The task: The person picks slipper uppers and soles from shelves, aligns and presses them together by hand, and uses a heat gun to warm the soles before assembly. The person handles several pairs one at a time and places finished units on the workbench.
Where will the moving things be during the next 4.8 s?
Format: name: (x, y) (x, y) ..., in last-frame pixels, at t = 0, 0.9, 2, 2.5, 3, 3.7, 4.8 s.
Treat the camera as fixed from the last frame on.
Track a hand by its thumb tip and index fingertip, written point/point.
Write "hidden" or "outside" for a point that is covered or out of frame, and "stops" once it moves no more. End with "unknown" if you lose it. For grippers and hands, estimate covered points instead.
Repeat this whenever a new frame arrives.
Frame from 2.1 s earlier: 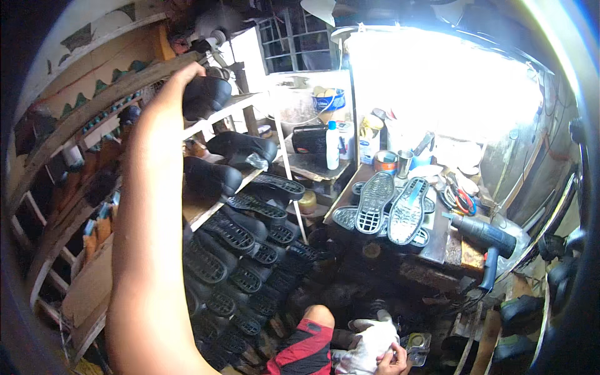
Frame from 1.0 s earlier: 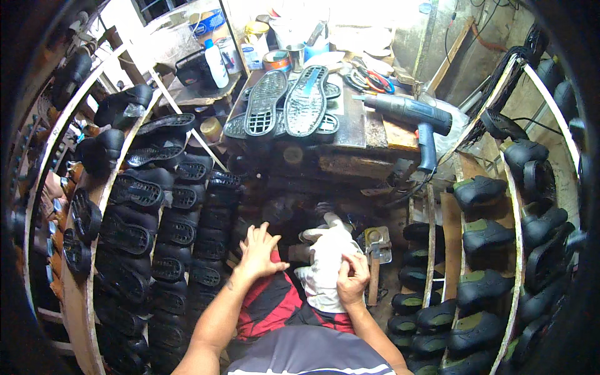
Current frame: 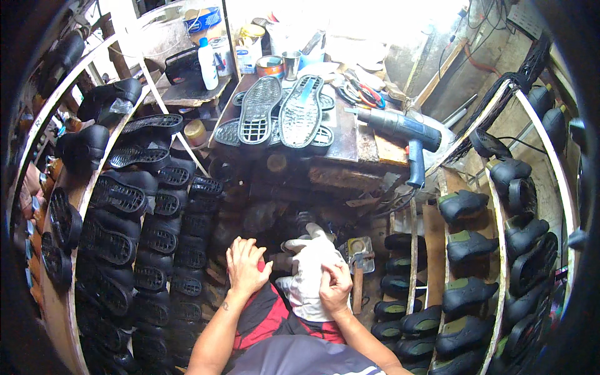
left hand: (270, 266)/(263, 250) outside (267, 267)/(260, 250) (267, 265)/(261, 250) (267, 265)/(261, 250) (266, 266)/(261, 251) (243, 226)/(236, 216)
right hand: (326, 271)/(323, 265) (325, 271)/(323, 264) (327, 272)/(324, 265) (329, 271)/(326, 264) (326, 271)/(323, 265) (358, 97)/(361, 92) (322, 222)/(321, 199)

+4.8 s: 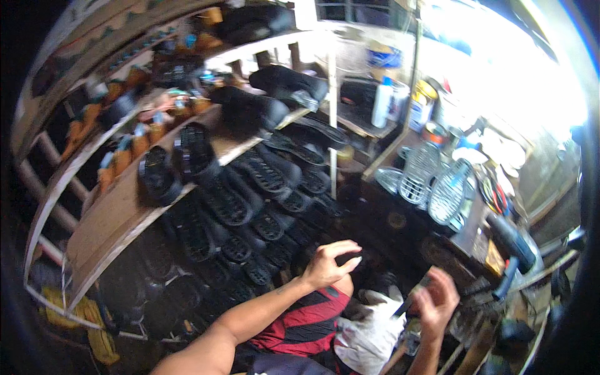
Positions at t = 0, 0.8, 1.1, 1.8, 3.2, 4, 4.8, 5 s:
dark metal shank strip: (406, 306) (358, 341) (355, 341) (370, 345) outside hidden hidden hidden
left hand: (357, 260)/(356, 248) (267, 8)/outside (279, 2)/(254, 2) (396, 151)/(403, 136) (356, 274)/(357, 268) (356, 274)/(357, 268) (360, 280)/(363, 273) (362, 286)/(365, 280)
right hand: (420, 292)/(431, 273) (361, 337)/(371, 323) (361, 337)/(372, 324) (377, 339)/(393, 324) outside unknown

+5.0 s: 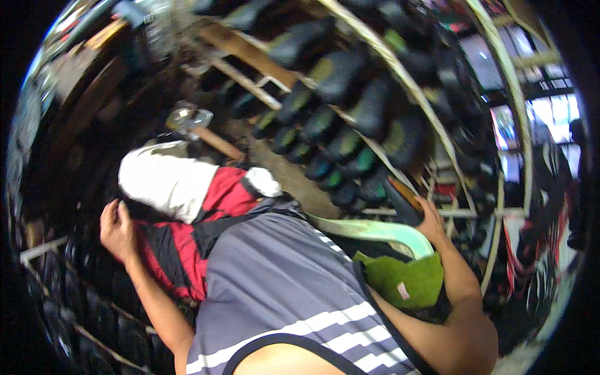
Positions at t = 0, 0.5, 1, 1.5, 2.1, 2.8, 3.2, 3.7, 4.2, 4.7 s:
black and olive shoe upper on last with yellow underside: (404, 201) (285, 146) (152, 218) (155, 219) (156, 214) (163, 204) (140, 219) hidden hidden hidden
dark metal shank strip: hidden hidden (157, 161) (157, 211) (172, 217) (170, 208) (143, 223) hidden hidden hidden
left hand: (120, 204)/(115, 201) (143, 206)/(141, 203) (153, 230)/(139, 216) (142, 242)/(140, 212) (143, 238)/(139, 214) (185, 212)/(149, 216) (161, 232)/(120, 229) unknown
right hand: (405, 228)/(417, 196) (312, 171)/(301, 131) (160, 193)/(147, 160) (142, 213)/(130, 200) (156, 215)/(144, 208) (163, 208)/(145, 170) (165, 165)/(158, 160) (166, 169)/(157, 165) (164, 174)/(157, 172) (169, 179)/(163, 175)

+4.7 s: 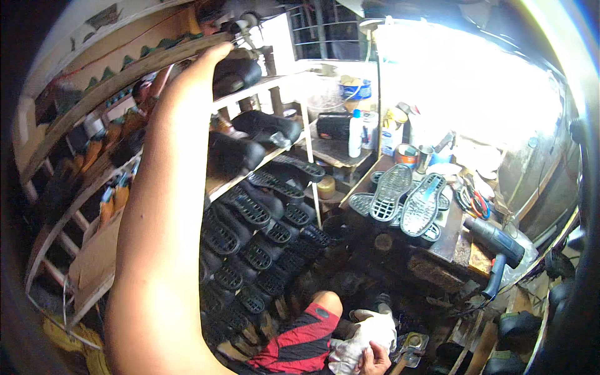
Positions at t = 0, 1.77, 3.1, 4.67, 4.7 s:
black shoe upper on last with yellow underside: (234, 75) hidden (86, 159) stops
black rubber sole with grid pattern: (173, 119) (173, 119) (173, 119) (390, 271) (390, 272)
black rubber sole with grid pattern: (127, 148) hidden hidden (318, 167) (319, 172)
right hand: (367, 349)/(371, 342) (493, 262)/(496, 253) (261, 247)/(270, 221) (368, 276)/(393, 257) (368, 276)/(394, 258)

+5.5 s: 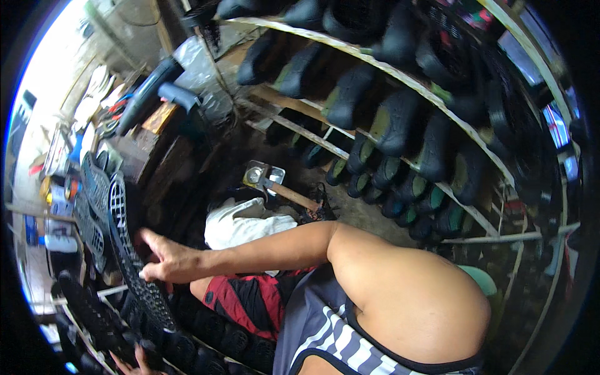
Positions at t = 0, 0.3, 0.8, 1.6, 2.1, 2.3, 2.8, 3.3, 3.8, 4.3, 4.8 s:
black rubber sole with grid pattern: (136, 253) (111, 233) (86, 210) (90, 223) (90, 223) (90, 223) (90, 223) (90, 223) (90, 223) (90, 223) (92, 210)
black rubber sole with grid pattern: (96, 319) (60, 277) (70, 171) (83, 200) (76, 203) (76, 203) (76, 203) (76, 203) (90, 166) (87, 194) (80, 195)
blue-black metal shank strip: hidden hidden hidden (73, 210) (71, 216) (71, 218) (70, 223) (70, 223) (74, 217) (80, 197) (90, 173)
blue-black metal shank strip: hidden (118, 209) (105, 206) (91, 203) stops
left hand: (132, 342)/(108, 341) (100, 319)/(71, 305) (77, 204)/(56, 187) (83, 216)/(62, 209) (195, 304)/(184, 302) (213, 302)/(202, 300) (186, 300)/(177, 299) (107, 290)/(100, 288) (82, 214)/(70, 218) (86, 212)/(71, 223) (111, 214)/(80, 213)
right hand: (143, 272)/(134, 243) (125, 232)/(122, 204) (90, 217)/(100, 197) (81, 185)/(79, 180) (121, 140)/(119, 137) (129, 134)/(125, 133) (114, 162)/(111, 159) (94, 173)/(92, 167) (78, 207)/(78, 197) (56, 182)/(60, 181) (109, 177)/(108, 160)

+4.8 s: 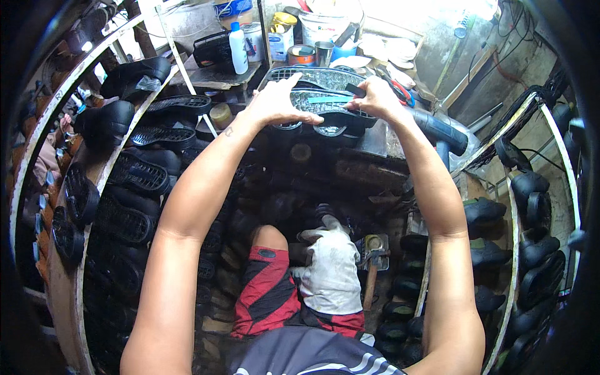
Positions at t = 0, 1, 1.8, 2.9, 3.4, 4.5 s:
black rubber sole with grid pattern: (321, 104) (320, 108) (324, 106) (307, 110) hidden hidden
blue-black metal shank strip: (354, 90) (375, 79) (422, 74) (386, 176) (383, 266) (293, 287)
blue-black metal shank strip: (329, 99) (329, 99) (374, 66) hidden hidden hidden
right hand: (345, 107)/(358, 100) (361, 92)/(368, 86) (392, 75)/(395, 78) (382, 165)/(382, 156) (376, 259)/(376, 255) (298, 271)/(297, 253)

